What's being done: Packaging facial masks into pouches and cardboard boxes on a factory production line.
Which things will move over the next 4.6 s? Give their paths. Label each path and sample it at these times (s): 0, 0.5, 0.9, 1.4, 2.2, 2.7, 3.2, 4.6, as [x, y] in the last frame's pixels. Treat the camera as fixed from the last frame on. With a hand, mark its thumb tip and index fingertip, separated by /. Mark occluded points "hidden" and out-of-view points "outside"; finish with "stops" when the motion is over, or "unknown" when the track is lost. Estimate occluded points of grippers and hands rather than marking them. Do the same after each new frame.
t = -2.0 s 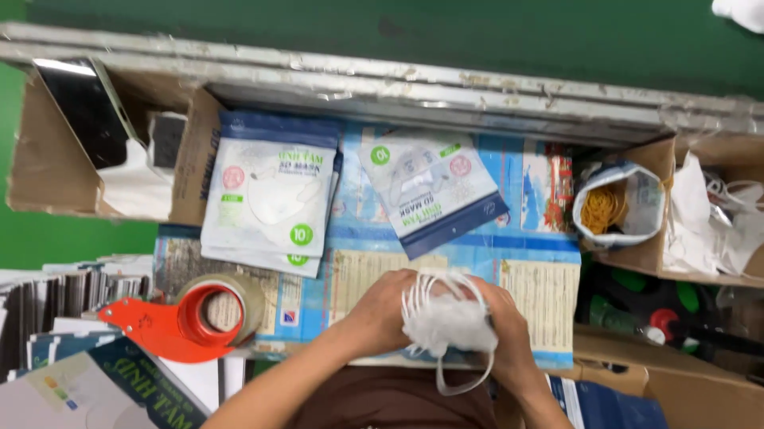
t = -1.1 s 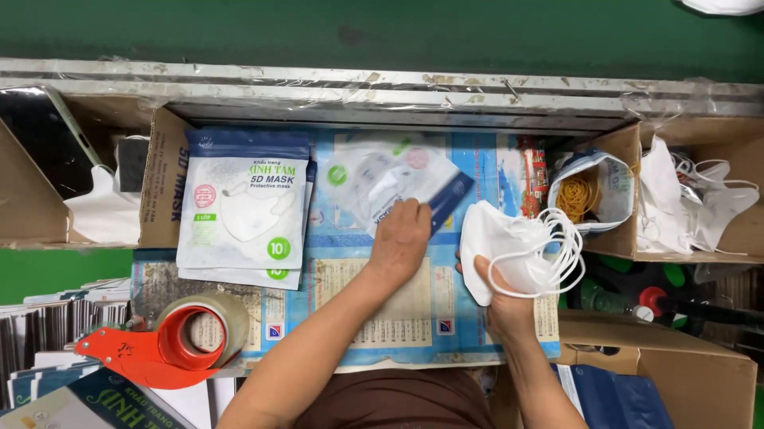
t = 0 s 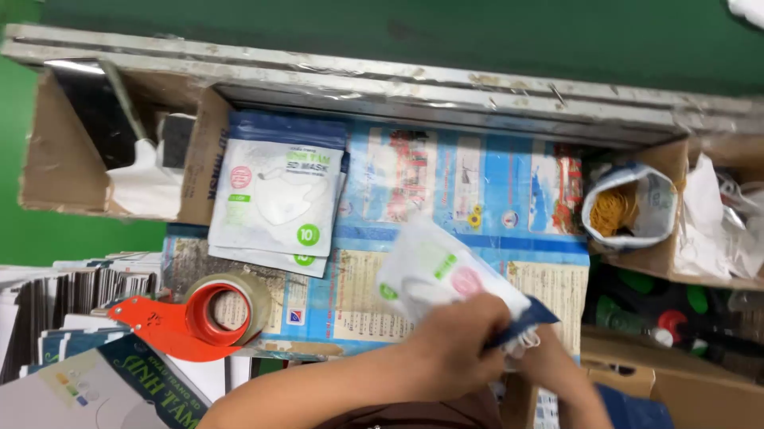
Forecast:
white and blue mask pouch: [460, 286] [499, 343] [499, 368] [488, 379] [329, 247] [259, 190] stops
stack of empty mask pouches: hidden hidden hidden hidden outside [593, 412] outside [427, 185]
left hand: [503, 356]/[504, 331] [507, 351]/[511, 323] [472, 368]/[486, 347] [454, 350]/[448, 336] unknown
right hand: [496, 341]/[495, 302] [523, 341]/[520, 334] [507, 385]/[521, 360] [533, 420]/outside outside [564, 408]/outside outside [617, 188]/[629, 167]

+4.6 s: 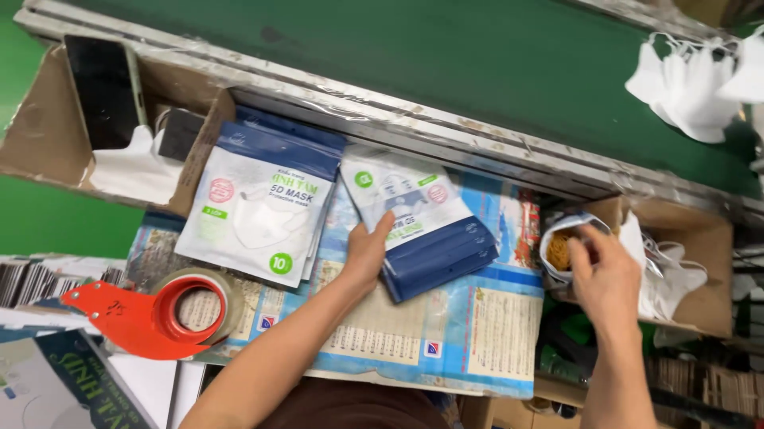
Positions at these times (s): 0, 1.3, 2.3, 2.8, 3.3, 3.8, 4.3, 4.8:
stack of empty mask pouches: [418, 224] [440, 208] stops
stack of white masks: [686, 86] [605, 52] [407, 295] [416, 300] [439, 390] [528, 305] [518, 276] [525, 316]
white and blue mask pouch: [420, 224] [420, 224] [420, 224] [420, 224] [420, 224] [447, 218] [460, 225] [444, 219]
left hand: [390, 217]/[394, 218] [375, 241]/[372, 232] [383, 318]/[407, 283] [396, 326]/[407, 309] [414, 366]/[428, 355] [459, 239]/[456, 235] [465, 255]/[463, 253] [468, 281]/[472, 272]
right hand: [572, 244]/[582, 228] [556, 65]/[617, 46] unknown

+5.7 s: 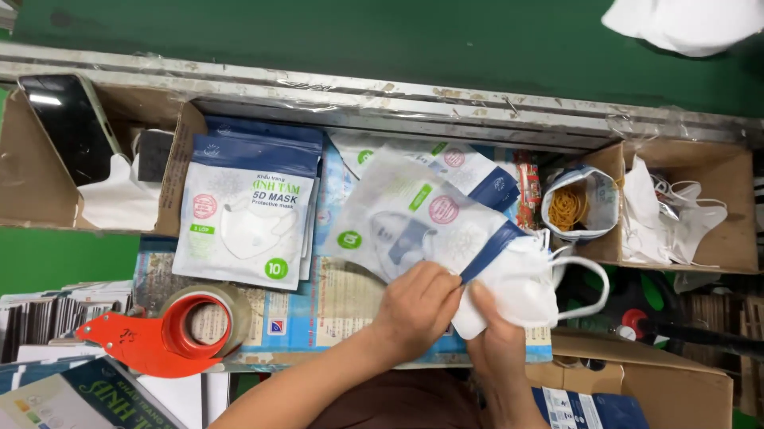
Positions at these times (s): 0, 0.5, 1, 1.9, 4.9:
stack of filled mask pouches: [253, 203] [253, 203] [253, 203] [253, 203] [307, 279]
stack of white masks: [516, 286] [487, 338] hidden hidden hidden
white and blue mask pouch: [424, 226] [450, 306] [441, 315] [409, 305] hidden
left hand: [458, 292]/[454, 283] [465, 354]/[471, 334] [445, 313]/[443, 292] [403, 281]/[388, 285] [208, 343]/[241, 311]
right hand: [476, 299]/[473, 277] [475, 326]/[467, 303] [469, 318]/[476, 287] [457, 323]/[458, 313] unknown

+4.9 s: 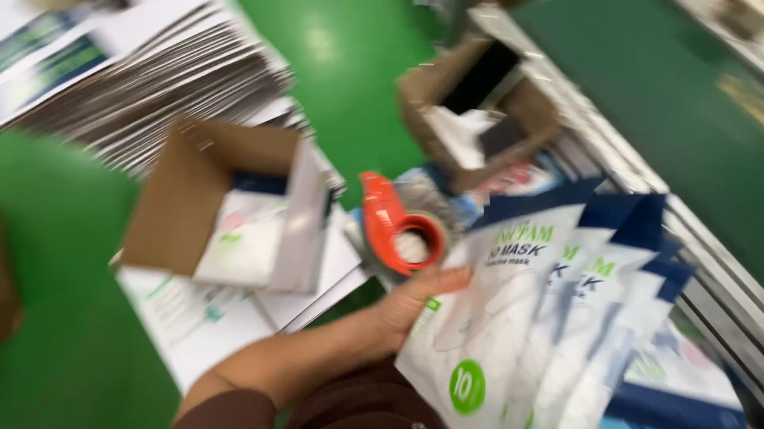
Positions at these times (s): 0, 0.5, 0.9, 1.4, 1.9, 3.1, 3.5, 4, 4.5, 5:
stack of filled mask pouches: [543, 310] [223, 195] [258, 222] hidden hidden hidden hidden hidden hidden hidden
stack of white masks: outside outside outside outside outside [601, 382] [534, 408] [550, 428] outside outside
white and blue mask pouch: [674, 387] [674, 387] [674, 387] [674, 387] [674, 387] [674, 387] [674, 387] [674, 387] [668, 341] [674, 347]
left hand: [457, 273]/[478, 276] [197, 178]/[197, 159] [274, 212]/[272, 194] [391, 282]/[401, 262] unknown

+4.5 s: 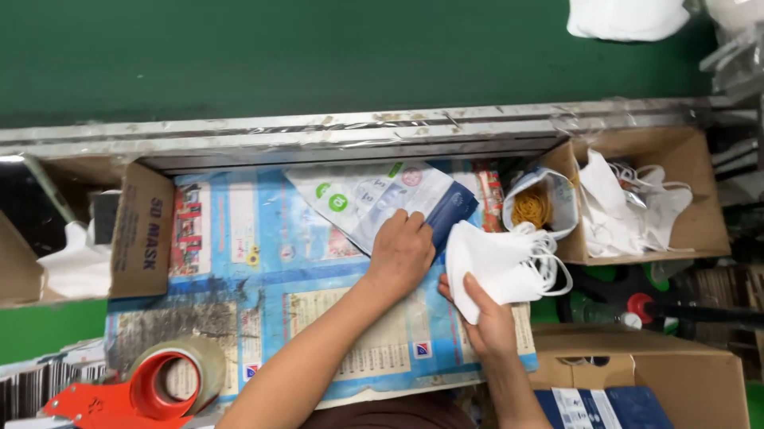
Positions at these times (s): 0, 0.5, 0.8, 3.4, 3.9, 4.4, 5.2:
stack of white masks: [501, 267] [505, 279] [458, 244] hidden hidden hidden hidden
white and blue mask pouch: [400, 212] [402, 215] [383, 222] [343, 321] [234, 260] [235, 245] [235, 245]
left hand: [427, 242]/[424, 239] [428, 236]/[428, 229] [405, 253]/[403, 252] [343, 292]/[337, 290] [245, 215]/[193, 180] [441, 292]/[433, 224] [418, 275]/[413, 224]
right hand: [468, 277]/[461, 262] [468, 288]/[474, 263] [428, 265]/[432, 241] unknown

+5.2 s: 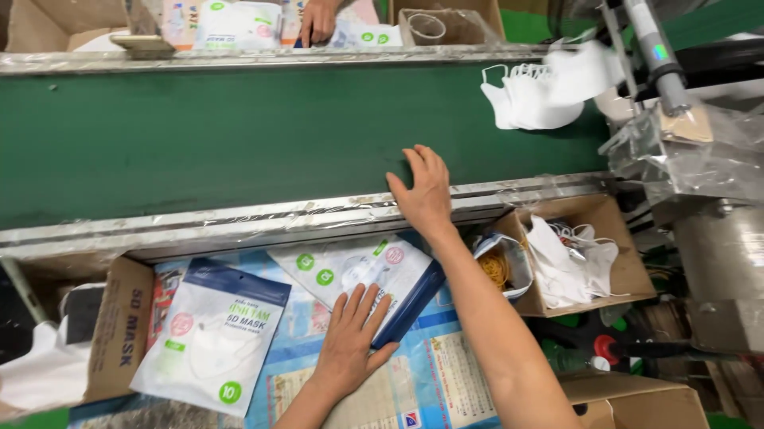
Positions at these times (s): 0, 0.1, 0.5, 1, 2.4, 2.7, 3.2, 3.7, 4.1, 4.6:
stack of white masks: [531, 99] [531, 99] [531, 99] [531, 99] [380, 392] [382, 417] outside [483, 332] [453, 307] [474, 400]
white and blue mask pouch: [375, 287] [375, 287] [375, 287] [375, 287] [375, 287] [375, 287] [375, 287] [374, 278] [367, 291] [352, 352]
left hand: [395, 346]/[386, 296] [395, 346]/[385, 297] [385, 343]/[351, 290] [383, 337]/[365, 295] outside/[355, 346] outside/[364, 380] outside/[402, 421] [404, 312]/[401, 308] [397, 323]/[396, 316] [401, 391]/[388, 360]
right hand: [391, 177]/[408, 150] [391, 177]/[408, 150] [389, 176]/[407, 147] [387, 177]/[406, 144] [389, 413]/[378, 363] outside/[390, 374] outside/[391, 386] [449, 347]/[452, 333] [419, 326]/[422, 302] [420, 386]/[419, 365]

